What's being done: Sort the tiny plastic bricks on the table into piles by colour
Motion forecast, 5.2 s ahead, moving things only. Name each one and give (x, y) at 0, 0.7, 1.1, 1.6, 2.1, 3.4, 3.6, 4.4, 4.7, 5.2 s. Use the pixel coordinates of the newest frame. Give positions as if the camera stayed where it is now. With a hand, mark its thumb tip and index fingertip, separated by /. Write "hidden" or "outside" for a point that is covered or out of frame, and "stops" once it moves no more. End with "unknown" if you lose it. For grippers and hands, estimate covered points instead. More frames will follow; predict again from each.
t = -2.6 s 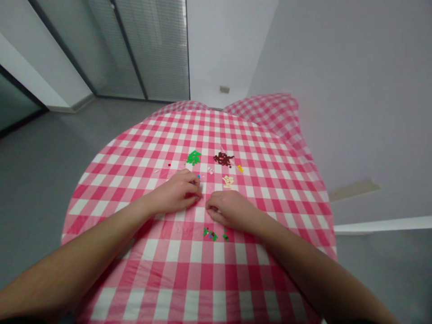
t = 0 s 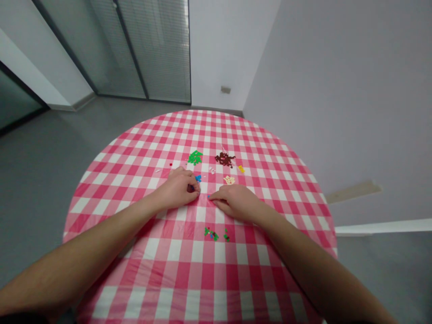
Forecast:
small blue brick: (209, 197) (204, 192) stops
tiny red brick: (209, 231) (209, 231) (209, 232) (183, 170) (176, 169) (173, 167) stops
small green brick: (206, 233) (206, 233) (206, 233) (206, 233) (206, 233) (206, 233) (208, 236) (206, 232) (207, 227) (205, 221)
small green brick: hidden hidden hidden hidden hidden (216, 223) (216, 222) (217, 217) (217, 215) (217, 213)
left hand: (196, 192)/(198, 195) (204, 221)/(207, 227) (212, 229)/(215, 237) (183, 171)/(182, 174) (174, 172)/(175, 174) (205, 230)/(204, 232) (207, 241)/(205, 238) (206, 233)/(205, 238) (205, 228)/(208, 233) (205, 220)/(208, 229)
right hand: (214, 201)/(208, 202) (211, 198)/(204, 197) (210, 198)/(202, 194) (213, 197)/(205, 190) (215, 197)/(206, 189) (220, 222)/(213, 220) (221, 223)/(215, 224) (222, 218)/(217, 221) (222, 216)/(218, 219) (223, 215)/(219, 218)

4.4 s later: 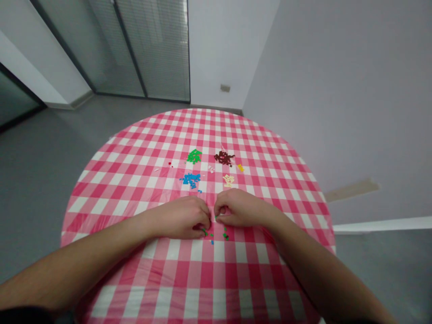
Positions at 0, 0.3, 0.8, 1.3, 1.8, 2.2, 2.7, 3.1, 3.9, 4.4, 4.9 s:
small green brick: (205, 231) (206, 227) (204, 220) (187, 166) (189, 167) (194, 162) (194, 162) hidden hidden hidden hidden
small green brick: (216, 216) (216, 214) (216, 212) (216, 210) (216, 209) (216, 209) (211, 195) (204, 187) (187, 169) (189, 169) (194, 164)
left hand: (205, 232)/(204, 237) (204, 227)/(207, 232) (204, 219)/(207, 228) (188, 167)/(189, 169) (184, 169)/(189, 171) (189, 167)/(194, 160) (210, 195)/(212, 196) (204, 184)/(204, 187) (186, 169)/(184, 173) (187, 167)/(186, 171) (189, 168)/(193, 163)
right hand: (222, 217)/(217, 220) (221, 215)/(217, 218) (222, 214)/(218, 217) (220, 211)/(220, 214) (220, 210)/(217, 212) (221, 208)/(216, 212) (211, 197)/(211, 198) (212, 191)/(209, 193) (216, 190)/(211, 191) (216, 193)/(211, 194) (225, 216)/(222, 221)

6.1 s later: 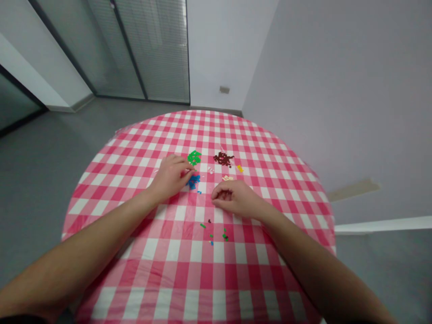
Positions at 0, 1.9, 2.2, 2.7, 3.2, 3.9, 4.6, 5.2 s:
tiny green brick: (225, 229) (218, 199) (216, 201) (187, 166) (188, 169) (193, 163) hidden hidden
small dark brown brick: (209, 221) (209, 221) (209, 221) (210, 220) (209, 216) (231, 169) (228, 164) (228, 164)
long green brick: (203, 226) (203, 226) (203, 226) (203, 226) (203, 226) (203, 226) (202, 226) (202, 198)
left hand: (195, 171)/(194, 174) (214, 204)/(212, 204) (214, 199)/(212, 202) (187, 166)/(185, 170) (184, 171)/(187, 172) (187, 170)/(191, 164) (202, 225)/(205, 229) (199, 197)/(201, 202)
right hand: (214, 202)/(213, 203) (224, 201)/(217, 207) (222, 203)/(215, 207) (213, 219)/(210, 223) (215, 215)/(207, 218) (233, 172)/(231, 176) (235, 171)/(227, 166) (226, 204)/(221, 208)

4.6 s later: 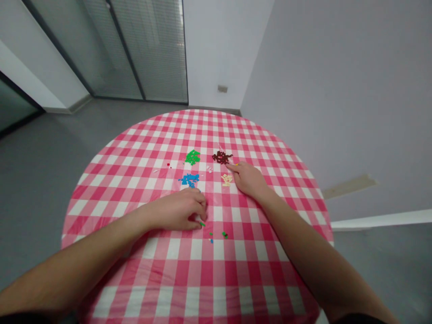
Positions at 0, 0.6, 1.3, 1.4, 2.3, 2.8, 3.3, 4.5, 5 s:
long green brick: (202, 224) (201, 197) (187, 168) (188, 168) hidden hidden hidden hidden hidden
small green brick: (224, 234) (224, 234) (222, 230) (222, 230) (213, 212) (214, 210) (188, 166) (191, 163) hidden
tiny dark brown brick: (225, 233) (225, 233) (225, 233) (225, 233) (225, 233) (225, 233) (225, 233) (223, 231) (230, 168)
left hand: (202, 223)/(204, 227) (198, 196)/(201, 200) (183, 167)/(187, 173) (183, 168)/(187, 173) (208, 206)/(212, 206) (215, 209)/(216, 211) (186, 167)/(186, 170) (182, 167)/(189, 163) (187, 175)/(194, 176)
right hand: (233, 169)/(226, 165) (225, 202)/(221, 206) (224, 223)/(227, 228) (224, 222)/(226, 226) unknown

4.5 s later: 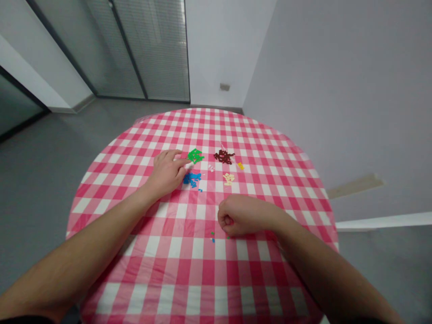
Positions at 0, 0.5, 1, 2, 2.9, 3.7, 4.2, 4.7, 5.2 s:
tiny dark brown brick: (225, 230) (232, 167) (230, 165) (231, 160) hidden hidden hidden hidden hidden
tiny green brick: (213, 234) (213, 234) (213, 234) (201, 183) (189, 167) (189, 168) (193, 162) hidden hidden
tiny blue brick: (213, 240) (213, 240) (213, 240) (213, 240) (213, 238) (209, 209) (212, 197) (202, 190) (203, 190)
left hand: (184, 165)/(190, 162) (189, 174)/(196, 175) (202, 214)/(213, 220) (199, 184)/(201, 189) (185, 170)/(191, 168) (186, 170)/(191, 171) (188, 167)/(193, 164) (188, 168)/(188, 167) (187, 171)/(191, 171)
right hand: (230, 223)/(230, 230) (235, 169)/(234, 176) (236, 170)/(230, 170) (238, 167)/(230, 157) (216, 237)/(217, 239) (213, 209)/(211, 213) (217, 197)/(214, 200) (213, 199)/(204, 194) (233, 229)/(234, 237)

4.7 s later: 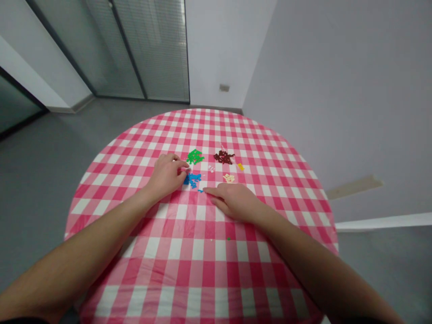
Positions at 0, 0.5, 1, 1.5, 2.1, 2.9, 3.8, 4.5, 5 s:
tiny green brick: (228, 238) (226, 236) (213, 198) (215, 197) (188, 167) (189, 169) (192, 162) hidden hidden
left hand: (188, 168)/(188, 167) (188, 172)/(191, 171) (192, 178)/(197, 180) (213, 199)/(211, 202) (188, 166)/(187, 168) (186, 170)/(190, 171) (188, 168)/(191, 167) (188, 171)/(193, 172) (186, 173)/(192, 173)
right hand: (213, 199)/(204, 195) (233, 230)/(234, 238) (216, 200)/(213, 203) (223, 196)/(215, 198) (222, 195)/(217, 199) (221, 195)/(216, 198) (241, 167)/(236, 164) (240, 165)/(240, 166) (252, 158)/(252, 162)

